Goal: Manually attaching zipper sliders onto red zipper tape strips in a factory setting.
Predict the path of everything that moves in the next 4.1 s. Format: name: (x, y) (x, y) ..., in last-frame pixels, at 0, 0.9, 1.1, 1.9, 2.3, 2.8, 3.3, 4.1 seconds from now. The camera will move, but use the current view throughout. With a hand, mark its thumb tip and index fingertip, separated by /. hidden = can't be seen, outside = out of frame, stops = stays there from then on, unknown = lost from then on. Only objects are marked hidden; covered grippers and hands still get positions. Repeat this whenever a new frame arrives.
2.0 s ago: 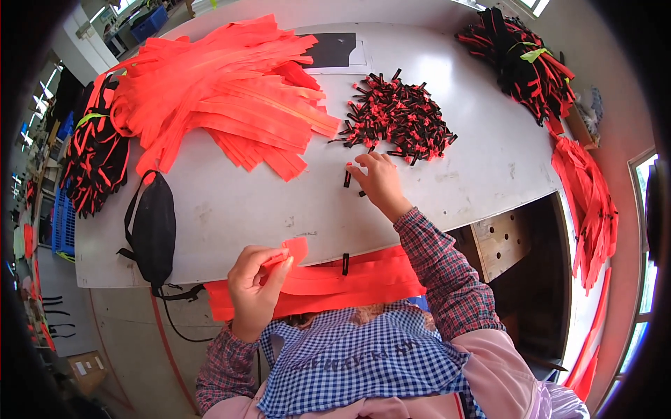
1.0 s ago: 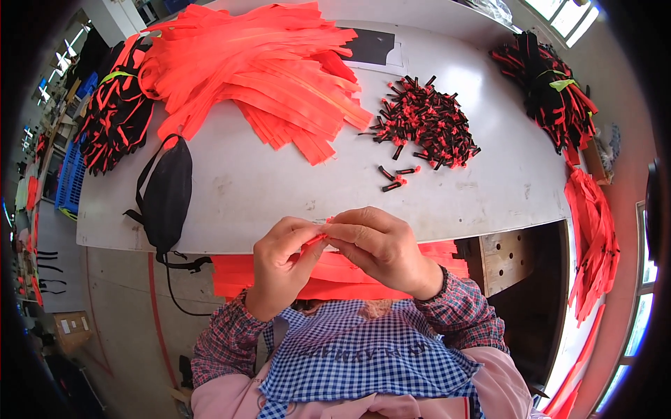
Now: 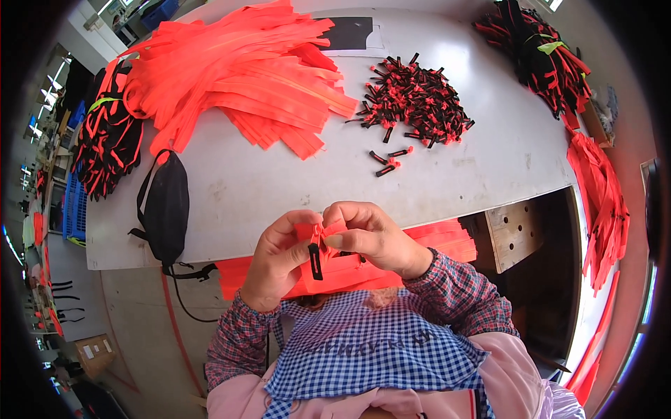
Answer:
red zipper tape strip: (320, 241) (313, 254) (313, 255) (317, 252) (322, 244) (351, 186) (358, 133) (319, 180)
red zipper slider with black pull: (316, 259) hidden hidden hidden (337, 250) (334, 212) (329, 143) (294, 247)
left hand: (310, 244)/(316, 218) (315, 253)/(319, 242) (317, 256)/(320, 244) (325, 255)/(324, 248) (325, 246)/(322, 235) (335, 239)/(336, 217) (297, 229)/(303, 204) (269, 252)/(248, 252)
right hand: (329, 238)/(333, 242) (325, 263)/(321, 245) (325, 265)/(323, 248) (329, 264)/(335, 250) (334, 242)/(329, 234) (334, 138)/(338, 150) outside (272, 231)/(271, 216)

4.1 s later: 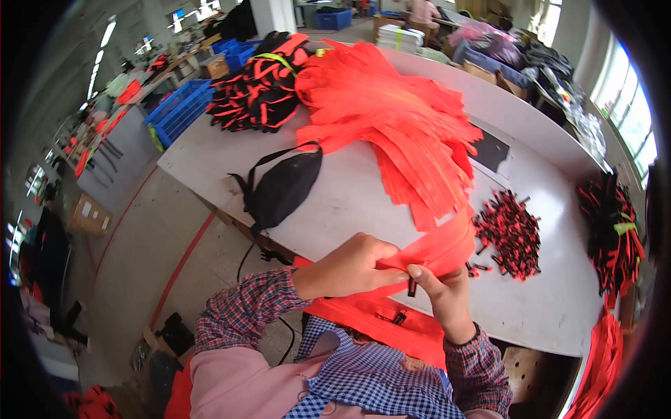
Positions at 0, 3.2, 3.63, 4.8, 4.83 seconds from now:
red zipper tape strip: (432, 253) (394, 326) stops
right hand: (418, 265)/(419, 256) (474, 270)/(479, 257) (482, 275)/(485, 266) (434, 246)/(428, 239) (417, 258)/(414, 252)

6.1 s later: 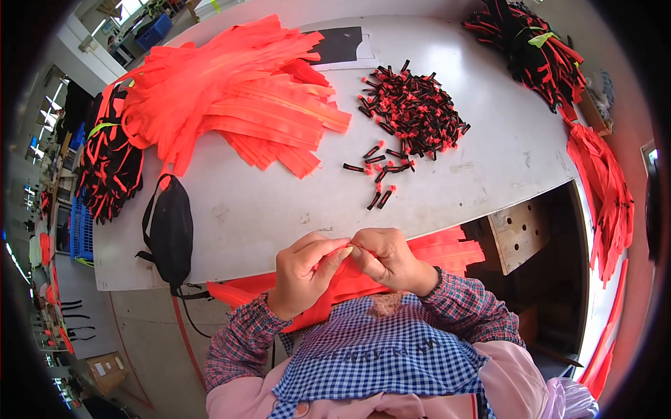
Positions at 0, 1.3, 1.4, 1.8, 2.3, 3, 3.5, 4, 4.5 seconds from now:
red zipper tape strip: (323, 293) (327, 258) (327, 257) (335, 249) (343, 253) (337, 258) (321, 263) (324, 268) (323, 262)
red zipper slider with black pull: (386, 197) (386, 197) (386, 197) (413, 172) (378, 230) (371, 235) (336, 252) (339, 262) (343, 253)
left hand: (347, 252)/(347, 238) (321, 239)/(322, 227) (319, 236)/(319, 224) (334, 230)/(332, 219) (344, 238)/(343, 226) (338, 234)/(338, 225) (327, 236)/(331, 209) (335, 250)/(342, 226) (331, 259)/(339, 245)
right hand: (351, 252)/(355, 254) (395, 186)/(397, 179) (393, 189)/(394, 183) (411, 189)/(398, 190) (361, 236)/(354, 219) (358, 232)/(351, 210) (354, 242)/(346, 241) (349, 246)/(346, 247) (348, 264)/(346, 249)

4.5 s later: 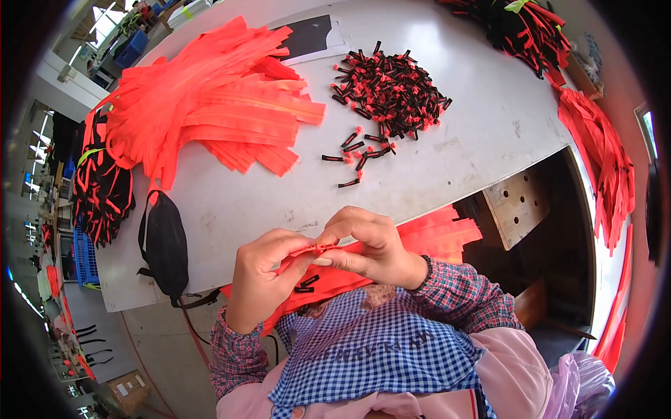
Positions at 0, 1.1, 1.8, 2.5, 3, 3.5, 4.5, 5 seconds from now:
red zipper tape strip: (299, 262) (308, 276) (305, 275) (312, 246) (350, 245) (303, 263) (288, 273) (291, 259)
red zipper slider with black pull: (320, 250) (332, 273) (323, 274) (339, 257) (354, 260) (368, 273) hidden hidden
left hand: (309, 258)/(314, 243) (322, 264)/(321, 252) (318, 258)/(322, 251) (335, 236)/(328, 243) (312, 297)/(317, 278) (244, 280)/(242, 267) (275, 246)/(273, 227) (291, 251)/(289, 242)
right hand: (325, 261)/(320, 247) (328, 270)/(325, 256) (325, 265)/(321, 249) (338, 224)/(338, 230) (468, 107)/(479, 90) (446, 189)/(447, 165) (286, 241)/(293, 240) (338, 189)/(342, 189)

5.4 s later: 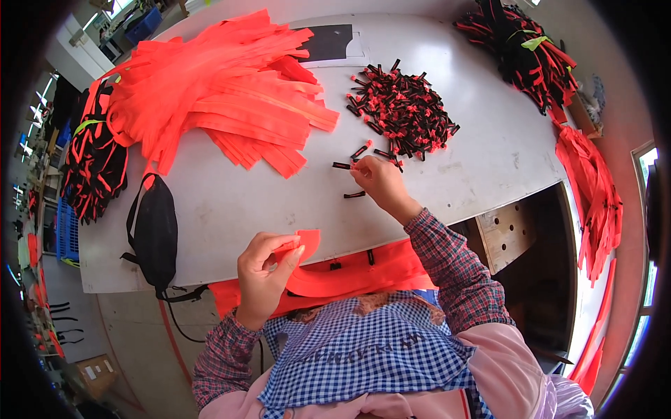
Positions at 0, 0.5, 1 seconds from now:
red zipper tape strip: (299, 257) (316, 244) (310, 256)
red zipper slider with black pull: (344, 166) (360, 236) (346, 249)
left hand: (299, 251)/(295, 241) (311, 247)/(310, 236) (312, 254)/(311, 242)
right hand: (354, 175)/(360, 170) (342, 245)/(334, 226) (342, 258)/(320, 239)

